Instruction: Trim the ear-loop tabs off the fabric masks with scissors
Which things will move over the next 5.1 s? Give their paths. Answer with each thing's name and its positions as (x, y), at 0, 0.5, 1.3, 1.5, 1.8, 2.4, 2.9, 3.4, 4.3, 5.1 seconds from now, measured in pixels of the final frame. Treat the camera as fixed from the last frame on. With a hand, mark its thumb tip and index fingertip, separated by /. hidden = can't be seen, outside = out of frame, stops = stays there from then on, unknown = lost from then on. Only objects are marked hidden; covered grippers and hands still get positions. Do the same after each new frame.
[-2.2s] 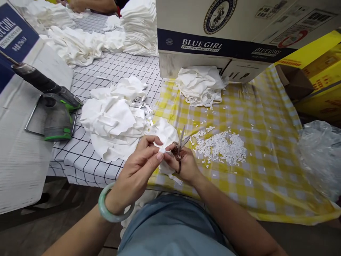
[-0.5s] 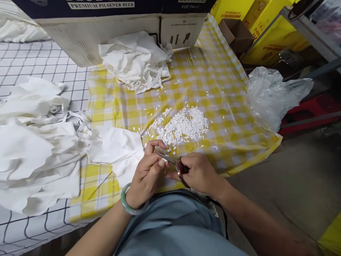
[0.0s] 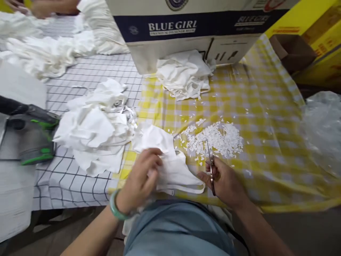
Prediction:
metal scissors: (211, 165) (184, 152) (177, 150) (172, 149) (175, 150) (178, 158) (155, 160) (152, 148) (169, 158) (185, 168)
white fabric mask: (166, 160) (161, 163) (162, 169) (162, 169) (153, 166) (150, 163) (146, 166) (155, 175) (156, 179) (164, 178)
left hand: (160, 168)/(165, 168) (132, 168)/(135, 168) (149, 164)/(148, 160) (157, 160)/(159, 162) (146, 193)/(149, 192) (145, 182)/(153, 175) (131, 171)/(134, 186) (139, 166)/(140, 159) (145, 156)/(154, 162) (166, 164)/(174, 177)
right hand: (197, 171)/(208, 170) (178, 159)/(180, 153) (174, 155)/(172, 151) (169, 153)/(168, 149) (169, 158)/(168, 154) (170, 162)/(170, 158) (154, 168)/(152, 161) (144, 165)/(154, 161) (154, 171)/(166, 166) (167, 175)/(173, 165)

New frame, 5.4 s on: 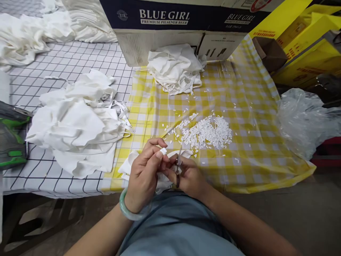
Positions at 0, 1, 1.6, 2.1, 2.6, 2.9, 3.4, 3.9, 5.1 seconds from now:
metal scissors: (178, 165) (180, 167) (197, 161) (163, 186) (211, 30) (179, 101) (178, 130) (171, 137) (156, 124)
white fabric mask: (159, 172) (157, 165) (151, 161) (162, 170) (172, 57) (172, 57) (172, 57) hidden hidden
white fabric mask: hidden hidden hidden hidden hidden hidden (56, 118) (140, 144) (131, 151)
left hand: (161, 150)/(168, 162) (170, 161)/(179, 170) (191, 149)/(192, 161) (145, 183)/(154, 178) (169, 50)/(166, 35) (181, 101)/(184, 110) (97, 118)/(90, 111) (119, 136)/(130, 127) (122, 146)/(123, 155)
right hand: (161, 173)/(168, 171) (168, 184)/(187, 181) (186, 165)/(201, 175) (170, 182)/(164, 176) (189, 41)/(193, 48) (174, 112)/(174, 116) (164, 139)/(176, 135) (160, 143)/(167, 139) (138, 134)/(144, 132)

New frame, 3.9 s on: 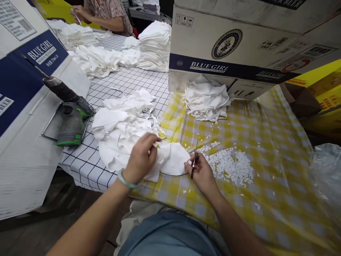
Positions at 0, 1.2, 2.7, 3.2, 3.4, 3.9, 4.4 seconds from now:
metal scissors: (194, 159) (190, 146) (205, 184) (206, 184) (209, 184) (238, 189) (217, 187)
white fabric mask: (168, 158) (166, 162) (174, 165) (177, 164) (177, 163) (181, 167) (181, 174)
left hand: (155, 147)/(166, 142) (164, 157)/(158, 164) (198, 172)/(199, 187) (202, 173)/(203, 188) (207, 173)/(205, 187) (227, 189)/(228, 199) (162, 167)/(166, 166)
right hand: (184, 162)/(190, 160) (174, 150)/(177, 149) (193, 195)/(210, 196) (195, 191)/(212, 196) (199, 190)/(217, 199) (221, 189)/(220, 191) (203, 186)/(207, 180)

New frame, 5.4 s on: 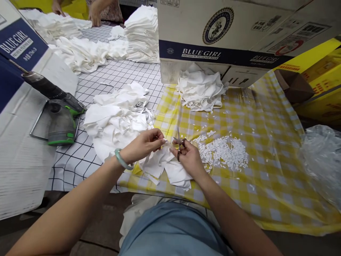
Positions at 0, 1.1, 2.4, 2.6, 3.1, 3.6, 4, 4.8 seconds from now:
metal scissors: (180, 146) (185, 136) (202, 172) (199, 169) (200, 171) (204, 172) (222, 172) (191, 175)
left hand: (167, 140)/(163, 143) (160, 145)/(162, 156) (187, 149)/(191, 161) (192, 155)/(193, 167) (194, 159)/(197, 169) (201, 160)/(202, 171) (198, 158)/(200, 170) (185, 167)/(188, 180)
right hand: (169, 148)/(172, 142) (171, 142)/(176, 143) (185, 171)/(194, 173) (188, 178)/(205, 181) (189, 180)/(207, 183) (194, 178)/(212, 185) (204, 175)/(213, 179) (179, 190)/(197, 189)

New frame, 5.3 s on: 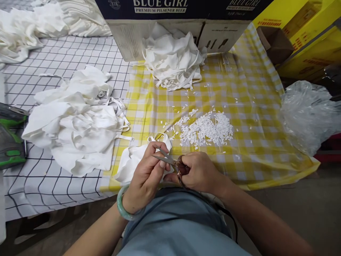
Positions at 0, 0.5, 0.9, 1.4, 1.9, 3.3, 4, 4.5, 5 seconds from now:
metal scissors: (175, 164) (181, 163) (181, 163) (187, 159) (146, 170) (152, 112) (214, 115) (166, 137) (159, 122)
white fabric mask: (133, 161) (136, 161) (137, 161) (137, 160) (141, 154) (149, 40) hidden hidden hidden
white fabric mask: hidden hidden hidden hidden hidden hidden outside (128, 124) (119, 125)
left hand: (164, 160)/(170, 171) (171, 158)/(174, 171) (174, 158)/(177, 172) (171, 157)/(173, 173) (127, 166)/(133, 159) outside/(14, 85) (84, 93)/(100, 93) (138, 146)/(136, 146) (137, 155)/(139, 150)
right hand: (166, 177)/(187, 174) (170, 177)/(189, 175) (171, 178)/(190, 175) (179, 163)/(195, 169) (154, 170)/(153, 167) (138, 121)/(153, 112) (195, 121)/(200, 116) (159, 144)/(162, 137) (146, 135)/(155, 128)

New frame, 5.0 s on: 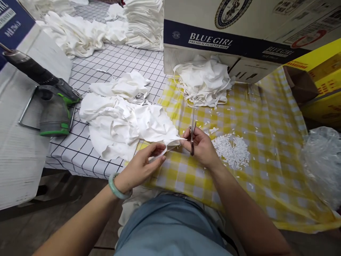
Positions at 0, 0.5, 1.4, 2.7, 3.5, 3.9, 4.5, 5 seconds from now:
metal scissors: (192, 133) (197, 114) (210, 149) (197, 167) (199, 168) (202, 168) (226, 167) (163, 156)
white fabric mask: (158, 127) (162, 131) (168, 133) (175, 132) (178, 133) (178, 133) (177, 141) (175, 145)
left hand: (166, 156)/(167, 152) (167, 157)/(169, 161) (177, 159)/(182, 167) (193, 157)/(195, 170) (195, 160)/(199, 170) (199, 160)/(200, 170) (187, 170)/(189, 170) (145, 143)/(147, 146)
right hand: (179, 141)/(185, 137) (177, 125)/(184, 120) (191, 152)/(198, 142) (185, 179)/(202, 177) (187, 179)/(205, 181) (192, 175)/(208, 182) (213, 165)/(220, 165) (156, 159)/(163, 151)

